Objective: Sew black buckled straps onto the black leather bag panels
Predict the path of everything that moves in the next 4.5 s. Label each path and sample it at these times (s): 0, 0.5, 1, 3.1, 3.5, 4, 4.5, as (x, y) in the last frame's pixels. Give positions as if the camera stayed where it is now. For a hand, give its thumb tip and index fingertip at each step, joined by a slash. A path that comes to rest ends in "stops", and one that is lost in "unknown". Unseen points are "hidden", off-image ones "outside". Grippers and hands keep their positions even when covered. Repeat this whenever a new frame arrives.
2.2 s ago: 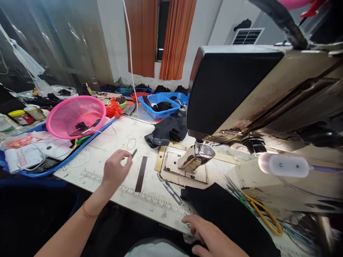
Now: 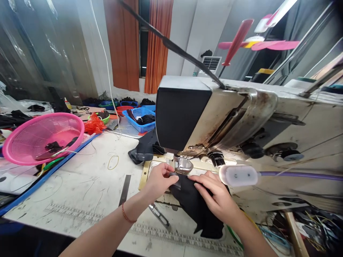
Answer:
black leather bag panel: (197, 205) (196, 181) (193, 177) (191, 197) (185, 202) (185, 204) (183, 214)
plain black strap: (176, 181) (177, 165) (176, 164) (167, 184) (162, 181) (161, 182) (159, 177)
metal thread snips: (159, 214) (159, 214) (159, 214) (159, 214) (154, 208) (197, 186) (180, 174)
left hand: (178, 178)/(173, 173) (181, 164)/(181, 161) (181, 170)/(174, 162) (167, 182)/(168, 179) (162, 178)/(170, 178) (164, 179)/(171, 179) (168, 178)/(168, 175)

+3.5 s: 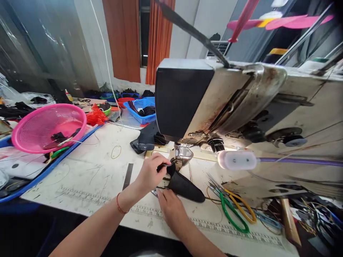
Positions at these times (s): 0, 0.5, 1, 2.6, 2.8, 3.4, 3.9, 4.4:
black leather bag panel: (185, 186) (185, 188) (183, 197) (160, 194) (161, 215) (166, 225) (168, 221) (172, 222)
plain black strap: (163, 168) (162, 168) (160, 164) (152, 167) (146, 176) (148, 184) (149, 187) (146, 185)
metal thread snips: (155, 192) (196, 172) (181, 161) hidden (168, 180) (161, 189) (168, 188) (164, 191)
left hand: (163, 165)/(171, 165) (165, 166)/(172, 166) (168, 165)/(170, 163) (160, 173)/(159, 166) (154, 179)/(156, 174) (155, 189)/(157, 182) (159, 194)/(158, 183) (144, 179)/(142, 172)
right hand: (164, 202)/(158, 192) (203, 175)/(194, 170) (189, 166)/(185, 158) unknown

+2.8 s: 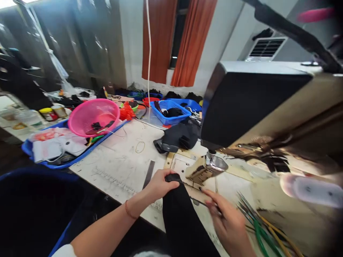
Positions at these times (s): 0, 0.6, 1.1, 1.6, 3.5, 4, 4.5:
black leather bag panel: (185, 223) (189, 234) (193, 231) (195, 234) hidden hidden (194, 230)
plain black strap: (172, 178) (173, 187) (173, 190) (171, 187) hidden hidden (129, 164)
black strap with white logo: hidden hidden hidden hidden (113, 126) (112, 117) (142, 142)
metal thread snips: (197, 189) (186, 195) (196, 196) (190, 198) hidden hidden hidden
left hand: (180, 184)/(180, 179) (179, 194)/(181, 187) (183, 200)/(183, 189) (171, 181)/(168, 173) (112, 117)/(112, 118) (112, 109)/(112, 110) (143, 129)/(145, 128)
right hand: (207, 201)/(202, 189) (189, 198)/(187, 195) (184, 202)/(181, 201) (183, 208)/(185, 209) unknown

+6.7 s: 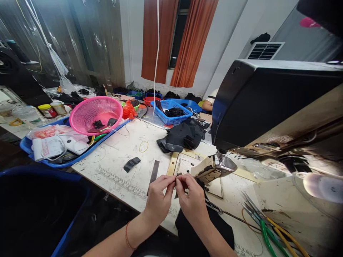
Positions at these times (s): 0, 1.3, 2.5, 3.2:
black leather bag panel: (204, 232) (204, 232) (230, 224) (257, 246)
black strap with white logo: (178, 180) hidden (190, 189) (204, 198)
right hand: (178, 179)/(175, 183) (192, 229)/(188, 231) (233, 191)/(227, 180) (227, 194)/(226, 190)

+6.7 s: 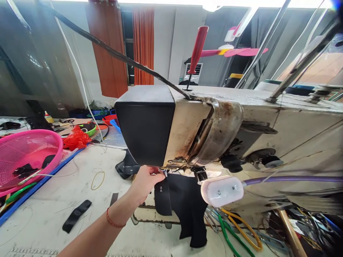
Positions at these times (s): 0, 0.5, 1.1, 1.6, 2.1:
black leather bag panel: (189, 207) (189, 209) (186, 206) (184, 198) (185, 198)
left hand: (166, 177)/(168, 172) (167, 176)/(168, 171) (165, 185)/(157, 174) (160, 190)/(159, 183) (164, 208)/(158, 191)

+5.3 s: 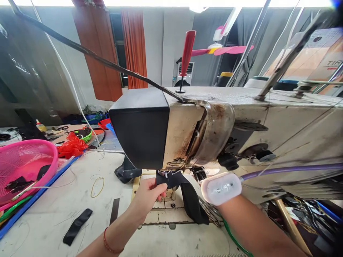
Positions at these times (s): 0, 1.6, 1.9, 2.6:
black leather bag panel: (189, 194) (192, 199) (191, 198) (178, 180)
left hand: (167, 184)/(163, 192) (166, 176)/(165, 173) (166, 183)/(169, 173) (168, 183)/(171, 173)

